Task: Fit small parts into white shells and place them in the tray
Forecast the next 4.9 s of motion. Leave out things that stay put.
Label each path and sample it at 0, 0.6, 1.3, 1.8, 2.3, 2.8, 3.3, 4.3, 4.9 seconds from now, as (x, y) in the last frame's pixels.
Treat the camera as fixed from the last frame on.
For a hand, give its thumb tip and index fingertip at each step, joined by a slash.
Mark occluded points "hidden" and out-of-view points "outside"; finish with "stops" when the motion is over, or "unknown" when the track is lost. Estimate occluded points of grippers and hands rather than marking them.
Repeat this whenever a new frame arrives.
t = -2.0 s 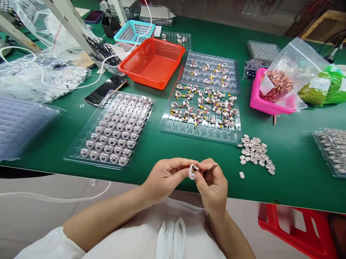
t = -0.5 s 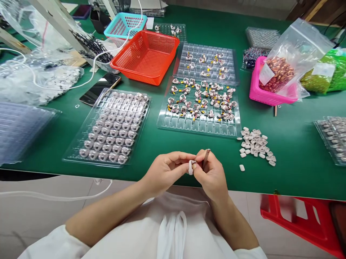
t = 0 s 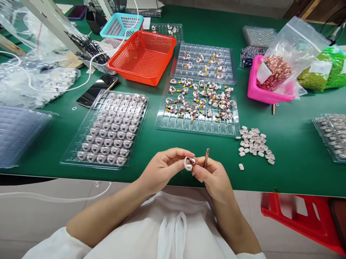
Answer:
white earbud shell assembly: (189, 163) (190, 165) (192, 167) (188, 173) (195, 169) (184, 164) (182, 163) (194, 160) (184, 157)
metal tweezers: (206, 160) (211, 164) (209, 160) (205, 167) (210, 163) (222, 166) (233, 179) (240, 162) (193, 172)
left hand: (191, 160)/(193, 157) (190, 163)/(194, 159) (191, 165)/(195, 163) (185, 170)/(193, 169) (194, 171)/(197, 165) (189, 164)/(188, 165) (184, 161)/(184, 164) (197, 159)/(197, 160) (190, 155)/(189, 155)
right hand: (192, 166)/(189, 168) (195, 166)/(194, 169) (194, 166)/(198, 166) (192, 171)/(193, 171) (195, 166)/(197, 166) (213, 163)/(202, 166) (235, 179)/(219, 174) (241, 166)/(240, 166) (196, 172)/(187, 158)

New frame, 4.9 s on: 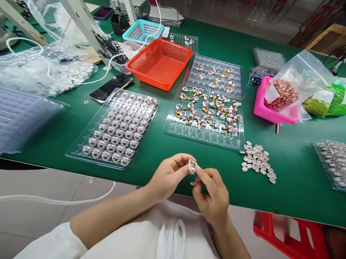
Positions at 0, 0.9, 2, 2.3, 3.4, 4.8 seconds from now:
white earbud shell assembly: (192, 166) (195, 174) (192, 174) (196, 179) (193, 173) (194, 180)
metal tweezers: (198, 183) (218, 174) (204, 180) (213, 177) (216, 177) (213, 176)
small white cover cap: hidden (204, 170) (199, 172) (201, 172) (198, 175) (196, 176)
left hand: (199, 165)/(196, 165) (202, 170)/(201, 169) (196, 170)/(198, 169) (197, 174)/(199, 173) (200, 171)/(198, 171) (193, 175)/(202, 173)
right hand: (199, 183)/(195, 168) (206, 175)/(207, 170) (203, 179)/(201, 170) (201, 176)/(201, 175) (201, 177)/(201, 174) (198, 177)/(198, 171)

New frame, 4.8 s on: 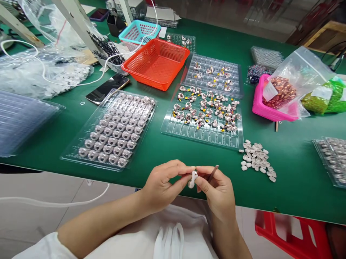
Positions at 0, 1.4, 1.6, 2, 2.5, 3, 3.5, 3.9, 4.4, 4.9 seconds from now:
white earbud shell assembly: (192, 180) (198, 190) (197, 188) (195, 188) (207, 188) (212, 181) (205, 178) (197, 175) (189, 180) (174, 181)
metal tweezers: (211, 176) (214, 185) (213, 186) (209, 186) (213, 178) (223, 176) (222, 179) (207, 183) (195, 201) (188, 199)
left hand: (191, 175)/(200, 173) (193, 188)/(205, 182) (191, 185)/(205, 181) (197, 185)/(200, 182) (203, 191)/(194, 173) (215, 199)/(215, 166) (208, 203)/(207, 167) (193, 176)/(191, 177) (189, 179)/(187, 181) (175, 183)/(175, 179)
right hand: (196, 177)/(196, 171) (198, 187)/(196, 184) (199, 185)/(196, 183) (195, 187)/(196, 184) (203, 187)/(196, 185) (212, 180)/(203, 190) (201, 176)/(198, 180) (199, 177)/(196, 168) (190, 180)/(190, 172) (183, 185)/(174, 174)

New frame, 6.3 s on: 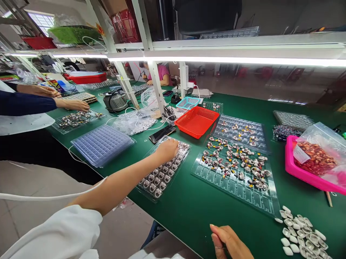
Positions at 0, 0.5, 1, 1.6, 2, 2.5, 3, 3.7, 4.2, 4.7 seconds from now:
metal tweezers: hidden hidden hidden hidden hidden hidden (232, 183) (245, 231) (244, 239) (242, 236)
white earbud shell assembly: hidden hidden hidden hidden hidden hidden (221, 183) (223, 223) (233, 223) (226, 225)
left hand: (178, 149)/(177, 145) (180, 146)/(179, 142) (175, 149)/(178, 149) (218, 229)/(225, 222) (216, 213)/(218, 196) (219, 215)/(219, 197) (212, 210)/(216, 196) (212, 212)/(217, 210) (218, 221)/(227, 211) (225, 227)/(226, 224)

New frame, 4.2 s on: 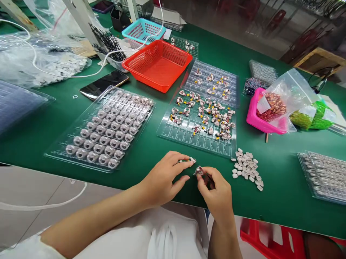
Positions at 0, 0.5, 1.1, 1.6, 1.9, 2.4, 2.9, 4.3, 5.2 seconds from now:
metal tweezers: (207, 181) (206, 183) (201, 183) (202, 183) (203, 179) (203, 182) (202, 188) (200, 194) (200, 186)
white earbud shell assembly: (199, 172) (193, 178) (187, 183) (186, 184) (188, 185) (187, 183) (186, 182) (188, 180) (189, 185)
left hand: (186, 175)/(194, 165) (192, 181)/(193, 176) (187, 180)/(192, 176) (186, 180)/(189, 175) (190, 183)/(188, 177) (186, 182)/(187, 178) (186, 182)/(188, 182) (185, 176)/(192, 174) (188, 184)/(193, 181)
right hand: (201, 177)/(199, 173) (195, 187)/(194, 179) (190, 184)/(187, 183) (189, 185)/(187, 185) (193, 183)/(189, 183) (191, 181)/(188, 182) (191, 182)/(188, 182) (191, 184)/(188, 181) (191, 185)/(190, 182)

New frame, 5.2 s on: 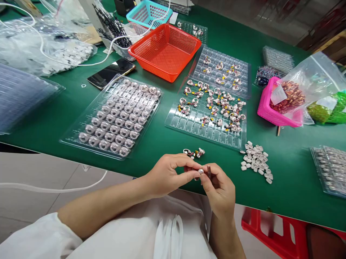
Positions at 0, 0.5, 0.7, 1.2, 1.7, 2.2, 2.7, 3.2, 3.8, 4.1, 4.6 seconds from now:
metal tweezers: (210, 176) (214, 180) (216, 180) (216, 185) (214, 191) (211, 187) (209, 182) (209, 180) (210, 178) (212, 176) (209, 171)
white earbud shell assembly: (200, 174) (202, 172) (202, 171) (201, 172) (194, 182) (193, 180) (199, 174) (197, 185) (197, 166) (196, 169) (194, 171)
left hand: (199, 173)/(203, 171) (200, 171)/(206, 169) (200, 171)/(206, 169) (199, 172)/(206, 171) (196, 187)/(199, 176) (195, 185)/(197, 175) (197, 178)/(196, 176) (197, 193)/(195, 187) (203, 174)/(201, 165) (201, 174)/(198, 167) (195, 171)/(202, 170)
right hand: (201, 175)/(199, 172) (203, 174)/(204, 171) (203, 174)/(204, 171) (202, 176)/(201, 173) (199, 184)/(195, 183) (197, 181)/(193, 181) (207, 176)/(200, 169) (205, 180)/(191, 182) (199, 173)/(200, 171) (204, 171)/(201, 172) (199, 173)/(199, 171)

